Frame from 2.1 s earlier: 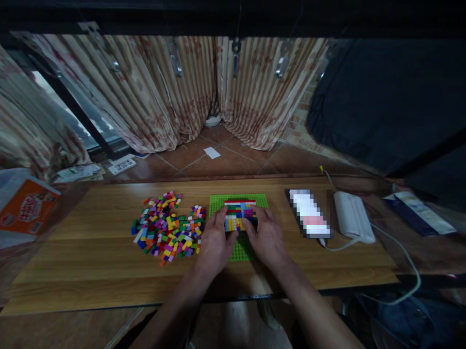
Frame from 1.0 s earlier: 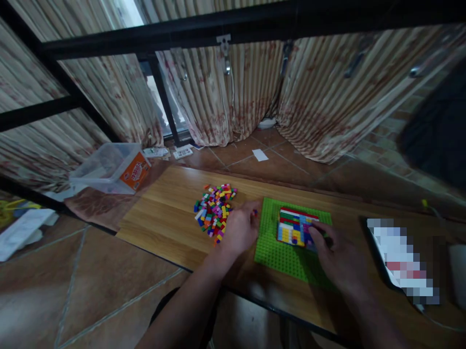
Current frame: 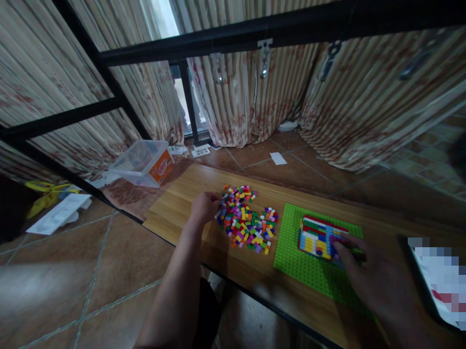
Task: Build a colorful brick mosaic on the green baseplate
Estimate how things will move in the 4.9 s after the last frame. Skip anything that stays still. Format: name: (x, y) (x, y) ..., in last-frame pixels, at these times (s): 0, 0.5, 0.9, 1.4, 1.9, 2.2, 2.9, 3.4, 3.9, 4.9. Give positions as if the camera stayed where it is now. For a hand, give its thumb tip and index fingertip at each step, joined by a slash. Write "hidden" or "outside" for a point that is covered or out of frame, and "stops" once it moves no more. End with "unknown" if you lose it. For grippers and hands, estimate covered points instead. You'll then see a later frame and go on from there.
small green brick: hidden hidden hidden hidden hidden hidden hidden hidden (334, 238) (370, 251)
left hand: (218, 202)/(220, 204) (265, 207)/(268, 207) (302, 238)/(313, 241) (307, 240)/(318, 233) (309, 239)/(317, 229) (306, 237)/(318, 230) (312, 237)/(313, 238) (315, 236)/(319, 236) (332, 242)/(331, 242) (324, 239)/(319, 238)
right hand: (336, 241)/(338, 239) (339, 240)/(337, 235) (340, 239)/(337, 233) (341, 241)/(337, 233) (341, 243)/(337, 233) (341, 242)/(338, 233) (341, 244)/(338, 233) (347, 244)/(337, 234) (337, 245)/(332, 242) (375, 260)/(365, 254)

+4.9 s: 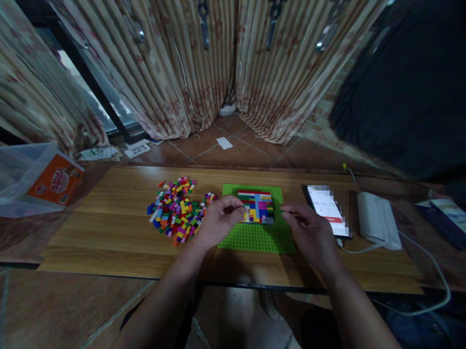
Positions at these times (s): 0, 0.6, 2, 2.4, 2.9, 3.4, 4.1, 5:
small green brick: (281, 207) (266, 215) (266, 215) hidden hidden hidden hidden hidden
small green brick: hidden hidden hidden hidden (254, 221) (256, 223) (271, 219) (269, 218)
left hand: (248, 210)/(245, 211) (243, 209)/(242, 210) (245, 216)/(248, 216) (251, 218)/(251, 206) (256, 226)/(255, 201) (257, 222)/(260, 204) (243, 210)/(243, 206) (244, 213)/(244, 209)
right hand: (284, 214)/(280, 211) (267, 219)/(266, 215) (265, 216)/(266, 215) (275, 205)/(273, 204) (255, 225)/(246, 219) (257, 227)/(254, 222) (275, 220)/(273, 219) (268, 218)/(271, 216)

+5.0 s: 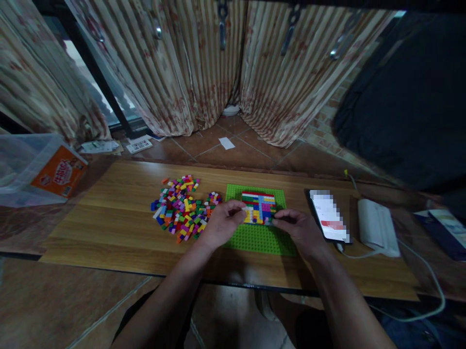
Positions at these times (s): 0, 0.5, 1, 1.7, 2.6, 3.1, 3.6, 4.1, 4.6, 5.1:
small red brick: hidden hidden hidden hidden hidden hidden (264, 210) (254, 219) (284, 218) (274, 218)
left hand: (248, 213)/(248, 209) (213, 197)/(214, 193) (207, 200)/(219, 194) (217, 216)/(216, 216) (259, 221)/(259, 216) (258, 223)/(258, 216) (256, 211)/(256, 204) (258, 217)/(252, 220) (250, 211)/(245, 214) (250, 212)/(246, 214)
right hand: (271, 220)/(274, 218) (280, 214)/(280, 214) (281, 212)/(280, 213) (281, 207)/(281, 209) (256, 219)/(254, 217) (257, 220)/(255, 215) (263, 215)/(261, 208) (252, 224)/(245, 213) (284, 222)/(280, 219) (276, 220)/(274, 217)

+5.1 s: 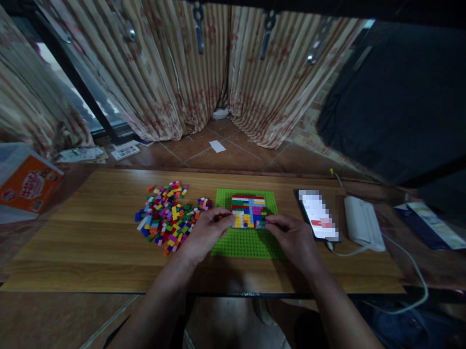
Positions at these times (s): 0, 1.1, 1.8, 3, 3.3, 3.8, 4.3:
left hand: (239, 217)/(236, 220) (239, 219)/(236, 221) (247, 229)/(243, 231) (245, 227)/(242, 236) (245, 225)/(241, 235) (247, 227)/(243, 236) (240, 220)/(239, 234)
right hand: (267, 224)/(265, 221) (266, 217)/(266, 217) (250, 228)/(241, 222) (244, 231)/(241, 229) (244, 231)/(241, 229) (242, 237)/(240, 231) (252, 230)/(250, 225)

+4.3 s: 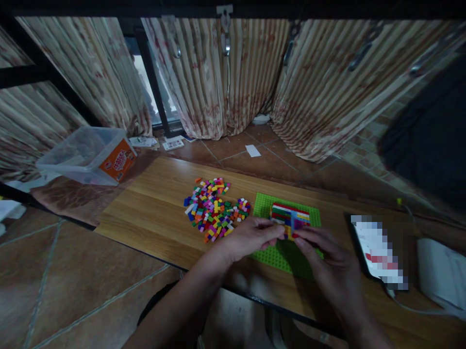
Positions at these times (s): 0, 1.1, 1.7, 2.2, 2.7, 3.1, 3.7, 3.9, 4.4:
small yellow brick: hidden hidden hidden (279, 231) (290, 227) (293, 229) (323, 235) (315, 242) (301, 238)
small lavender brick: hidden hidden hidden hidden (284, 227) (286, 230) (281, 223) (273, 218) (271, 218)
left hand: (288, 227)/(282, 241) (277, 226)/(273, 236) (275, 218)/(280, 216) (282, 216)/(292, 215) (294, 237)/(289, 230) (297, 239)/(289, 237) (291, 231)/(285, 228) (282, 222)/(276, 223) (279, 221)/(273, 222)
right hand: (297, 241)/(294, 235) (295, 239)/(299, 238) (310, 231)/(310, 230) (278, 237)/(274, 229) (292, 232)/(288, 228) (293, 233)/(287, 234) (326, 239)/(323, 238) (316, 245)/(314, 243) (302, 240)/(302, 241)

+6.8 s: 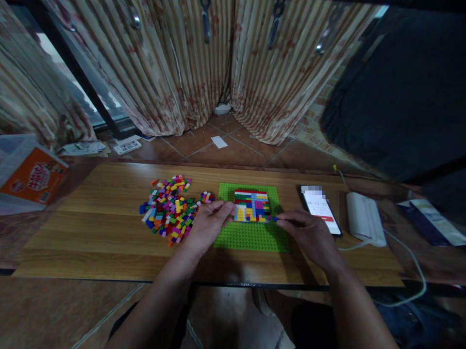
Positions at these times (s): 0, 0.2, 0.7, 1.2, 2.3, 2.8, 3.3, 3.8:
small blue brick: (275, 219) (268, 220) (267, 220) stops
left hand: (237, 203)/(237, 213) (237, 204)/(238, 214) (239, 207)/(241, 213) (237, 209)/(237, 210) (240, 205)/(240, 201) (244, 207)/(248, 209) (235, 215)/(248, 207) (232, 213)/(237, 198)
right hand: (278, 221)/(276, 220) (271, 222)/(269, 221) (268, 220)/(270, 221) (267, 217)/(270, 219) (266, 205)/(265, 202) (265, 206)/(264, 201) (263, 206)/(263, 200) (265, 202)/(265, 196)

